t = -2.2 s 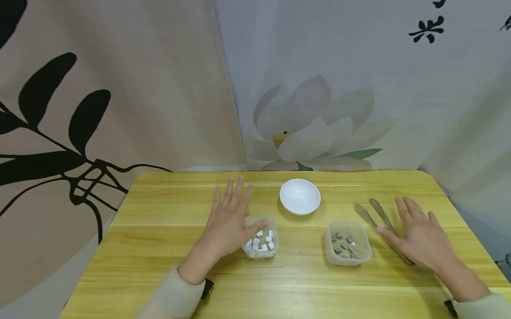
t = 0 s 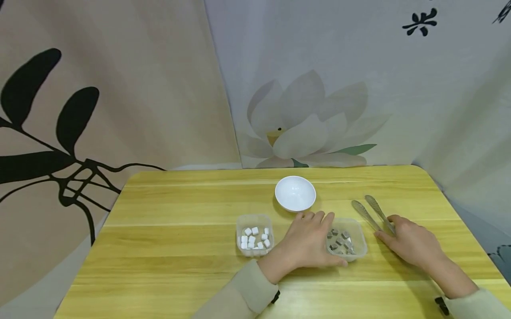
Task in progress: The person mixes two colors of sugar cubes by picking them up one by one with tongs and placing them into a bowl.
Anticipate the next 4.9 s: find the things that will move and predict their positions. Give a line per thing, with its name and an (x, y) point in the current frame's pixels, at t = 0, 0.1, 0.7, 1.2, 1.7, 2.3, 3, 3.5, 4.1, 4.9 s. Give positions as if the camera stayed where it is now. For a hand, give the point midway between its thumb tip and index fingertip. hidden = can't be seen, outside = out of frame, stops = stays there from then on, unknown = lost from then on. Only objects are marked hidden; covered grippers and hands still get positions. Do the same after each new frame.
metal tongs: (382, 228) (382, 228) (388, 225) (391, 226) (394, 226) (395, 225) (404, 218) (405, 222) (403, 229) (390, 234)
right hand: (377, 225) (379, 225) (384, 224) (386, 224) (389, 223) (391, 223) (397, 219) (400, 222) (397, 232) (379, 236)

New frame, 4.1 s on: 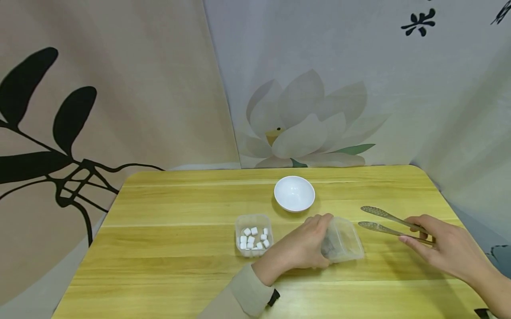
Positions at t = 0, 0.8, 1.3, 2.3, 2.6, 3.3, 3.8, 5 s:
metal tongs: (402, 229) (389, 233) (380, 235) (369, 237) stops
right hand: (396, 232) (378, 236) (369, 236) (361, 238) stops

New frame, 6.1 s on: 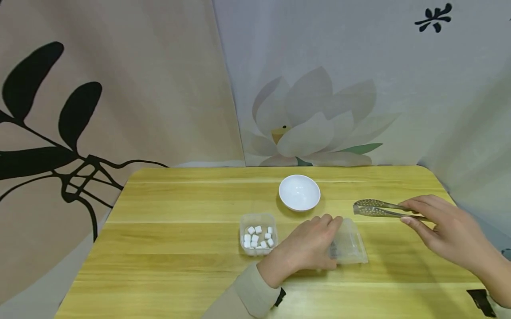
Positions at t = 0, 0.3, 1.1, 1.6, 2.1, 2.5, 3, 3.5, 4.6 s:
metal tongs: (398, 211) (369, 193) (360, 191) (396, 207) (403, 224) (397, 231) (385, 230) (375, 232) (383, 233)
brown sugar cube: (357, 210) (334, 192) (293, 199) stops
right hand: (396, 216) (368, 196) (354, 193) (388, 209) (395, 227) (387, 232) (375, 232) (364, 235) (375, 236)

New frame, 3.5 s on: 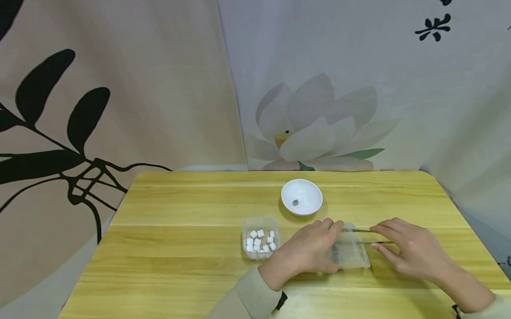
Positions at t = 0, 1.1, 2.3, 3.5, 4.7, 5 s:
metal tongs: (377, 237) (385, 238) (370, 200) (386, 208) (391, 241) (382, 242)
brown sugar cube: hidden hidden (334, 193) (304, 201) stops
right hand: (366, 239) (377, 241) (367, 204) (380, 210) (384, 243) (375, 245)

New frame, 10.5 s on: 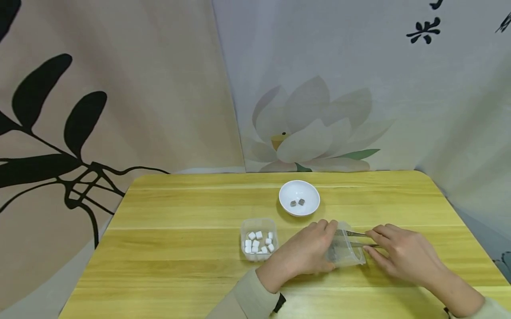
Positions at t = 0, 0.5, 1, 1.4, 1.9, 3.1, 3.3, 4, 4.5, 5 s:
metal tongs: (369, 240) (371, 240) (368, 240) (368, 240) (387, 237) (347, 196) (361, 199) (393, 225) (385, 236) (375, 240)
brown sugar cube: hidden hidden hidden hidden (349, 231) (297, 199) stops
right hand: (361, 242) (363, 242) (359, 242) (361, 242) (384, 240) (345, 197) (357, 202) (388, 227) (377, 238) (365, 242)

